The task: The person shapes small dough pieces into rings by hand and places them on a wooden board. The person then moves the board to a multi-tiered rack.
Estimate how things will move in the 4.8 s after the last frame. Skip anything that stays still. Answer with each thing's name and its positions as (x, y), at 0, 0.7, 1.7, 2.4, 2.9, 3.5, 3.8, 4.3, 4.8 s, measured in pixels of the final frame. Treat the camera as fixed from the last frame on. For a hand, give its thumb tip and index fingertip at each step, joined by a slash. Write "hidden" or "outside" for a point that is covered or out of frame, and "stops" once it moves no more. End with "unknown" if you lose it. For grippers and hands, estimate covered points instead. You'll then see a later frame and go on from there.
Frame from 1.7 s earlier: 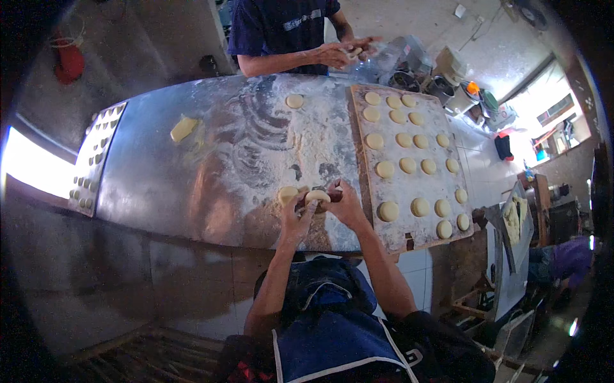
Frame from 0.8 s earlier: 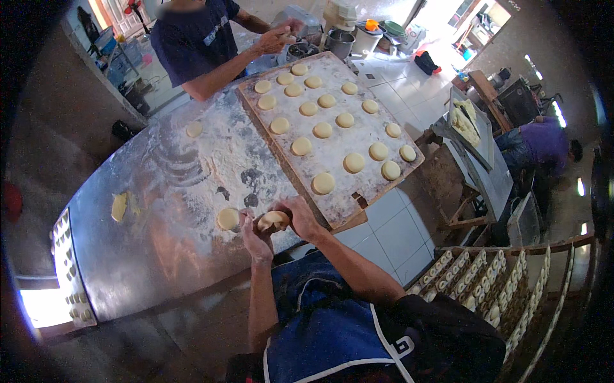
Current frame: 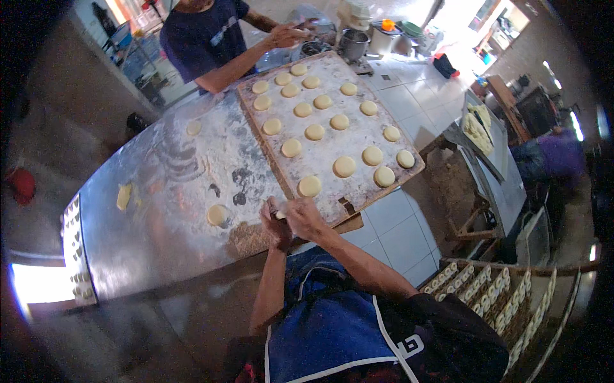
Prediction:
pale dough piece: (281, 214) (326, 223) (324, 213) stops
pale dough piece: (309, 186) (309, 186) (311, 186) (231, 218) stops
pale dough piece: (344, 167) (344, 167) (341, 167) (255, 205) (248, 206) (260, 202) (271, 200) (291, 197) (311, 194)
left hand: (268, 205)/(272, 207) (308, 216)/(310, 215) (309, 183)/(301, 177) (238, 218)/(228, 214) (247, 212)/(246, 208) (251, 207)/(247, 194) (266, 182)/(266, 184) (276, 183)/(282, 184) (288, 179)/(300, 184)
right hand: (283, 207)/(288, 216) (324, 217)/(322, 218) (347, 165)/(340, 152) (258, 203)/(257, 191) (252, 212)/(256, 193) (270, 186)/(273, 188) (274, 179)/(280, 191) (291, 182)/(302, 198) (307, 184)/(315, 194)

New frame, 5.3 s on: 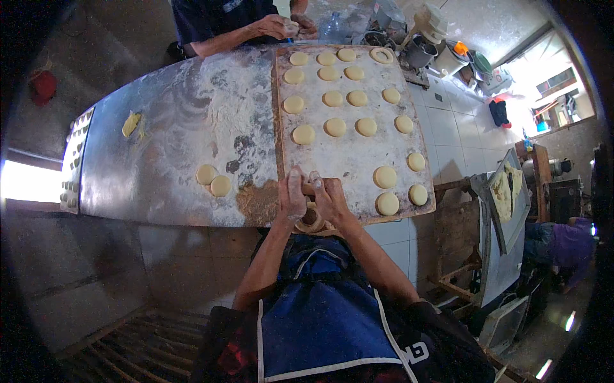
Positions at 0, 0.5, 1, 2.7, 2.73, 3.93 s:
pale dough piece: (387, 203) (387, 203) (387, 205) (249, 178) (251, 179) (335, 204)
left hand: (294, 172)/(303, 176) (294, 167)/(289, 161) (267, 166)/(264, 161) (240, 174)/(238, 164) (241, 171)/(241, 164) (320, 179)/(324, 180)
right hand: (310, 177)/(311, 194) (338, 198)/(348, 179) (387, 205)/(397, 200) (267, 162)/(261, 172) (272, 163)/(263, 174) (335, 197)/(341, 191)

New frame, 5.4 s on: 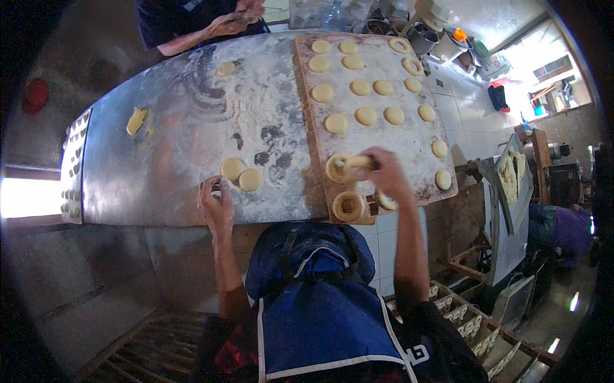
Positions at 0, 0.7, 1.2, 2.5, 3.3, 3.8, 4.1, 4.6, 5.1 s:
pale dough piece: (358, 163) (283, 177) (279, 181) (358, 172) (375, 179) (392, 161) (381, 160) stops
pale dough piece: (443, 179) (443, 179) (443, 179) (443, 179) (443, 179) (443, 179) (443, 179) (437, 182) (289, 147)
left hand: (227, 180)/(222, 176) (277, 183)/(276, 175) (274, 180)/(269, 169) (350, 154)/(348, 159) (370, 161)/(366, 167) (377, 148)/(372, 149) (368, 148)/(364, 141) (351, 141)/(345, 132) (220, 161)/(218, 158)
right hand: (358, 174)/(363, 162) (287, 185)/(293, 168) (280, 191)/(280, 168) (368, 152)/(358, 175) (375, 173)/(373, 178) (396, 161)/(397, 165) (415, 176)/(428, 163) (436, 182)/(445, 178) (295, 147)/(300, 133)

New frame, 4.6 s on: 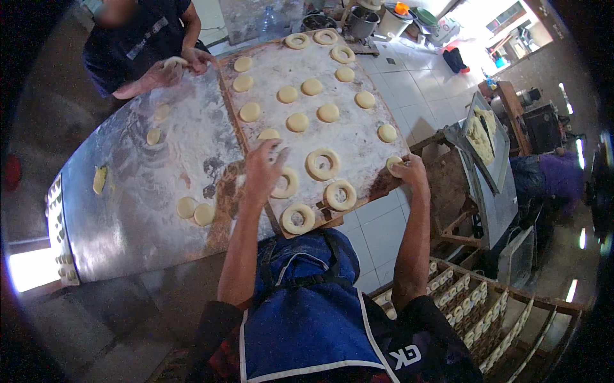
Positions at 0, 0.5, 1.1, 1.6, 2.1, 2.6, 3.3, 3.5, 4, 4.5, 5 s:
pale dough piece: (395, 167) (231, 174) (212, 190) (229, 193) (268, 187) (311, 187) (350, 187) (372, 193) (371, 181) stops
pale dough piece: (388, 133) (388, 133) (388, 133) (388, 133) (388, 133) (388, 133) (388, 133) (388, 133) (388, 133) (381, 133) (227, 202)
left hand: (284, 154)/(278, 146) (172, 205)/(170, 202) (215, 193)/(213, 184) (206, 192)/(211, 183) (249, 173)/(258, 180) (300, 172)/(303, 168) (347, 173)/(343, 175) (368, 177)/(358, 179) (365, 169)/(357, 164) (251, 184)/(247, 179) (187, 225)/(186, 223)
right hand: (394, 168)/(403, 161) (237, 172)/(238, 158) (220, 194)/(224, 170) (245, 171)/(240, 177) (271, 176)/(273, 178) (308, 177)/(313, 188) (354, 170)/(347, 187) (382, 176)/(369, 187) (387, 185)/(398, 172) (377, 140)/(382, 132) (236, 201)/(232, 189)

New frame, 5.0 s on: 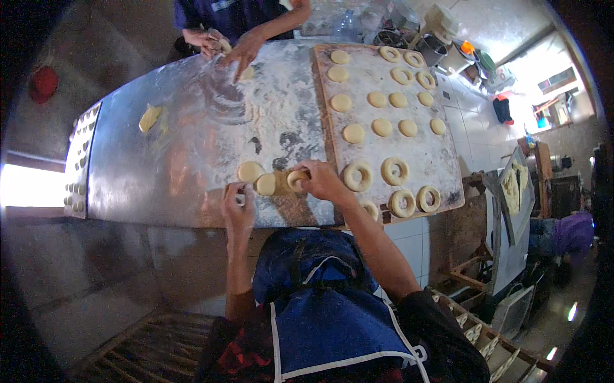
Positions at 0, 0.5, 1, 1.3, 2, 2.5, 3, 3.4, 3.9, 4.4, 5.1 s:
pale dough piece: (268, 184) (268, 184) (268, 184) (268, 184) (268, 184) (268, 184) (268, 184) (268, 184) (268, 184) (266, 183) (277, 192)
pale dough piece: (298, 179) (288, 182) (301, 186) (327, 187) (382, 190) (432, 202) (455, 196) stops
left hand: (249, 189)/(247, 187) (289, 187)/(287, 181) (296, 190)/(293, 174) (306, 166)/(307, 167) (372, 170)/(374, 169) (439, 192)/(427, 189) (451, 174)/(443, 172) (451, 187)/(448, 177) (232, 182)/(226, 177) (271, 191)/(269, 174) (268, 191)/(267, 181)
right hand: (305, 180)/(304, 168) (296, 189)/(305, 169) (319, 169)/(311, 168) (329, 170)/(316, 179) (389, 180)/(382, 194) (435, 194)/(420, 194) (455, 204)/(467, 198) (449, 221)/(459, 212) (446, 228)/(451, 220) (335, 199)/(336, 187) (275, 205)/(283, 170)

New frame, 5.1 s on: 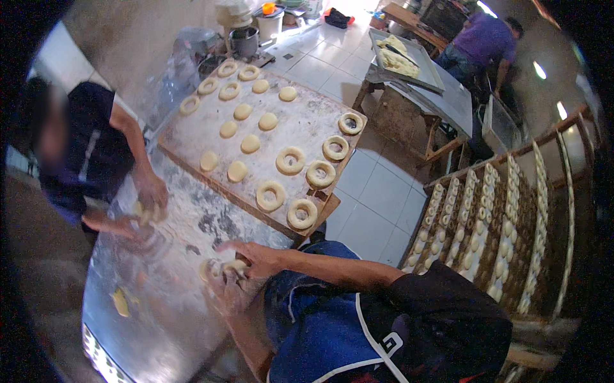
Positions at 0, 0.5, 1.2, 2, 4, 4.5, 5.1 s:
pale dough piece: (233, 267) (236, 236) (272, 191) (306, 135) stops
pale dough piece: (288, 93) (288, 93) (288, 93) (288, 93) (212, 257) (210, 252) (250, 197)
left hand: (231, 271)/(223, 265) (220, 237)/(217, 229) (265, 188)/(252, 187) (287, 130)/(281, 135) (213, 258)/(212, 251) (217, 258)/(199, 251) (229, 204)/(236, 197)
right hand: (241, 276)/(220, 250) (229, 218)/(243, 234) (270, 182)/(279, 188) (316, 135)/(314, 117) (218, 256)/(205, 237) (208, 232)/(208, 232) (242, 191)/(251, 196)

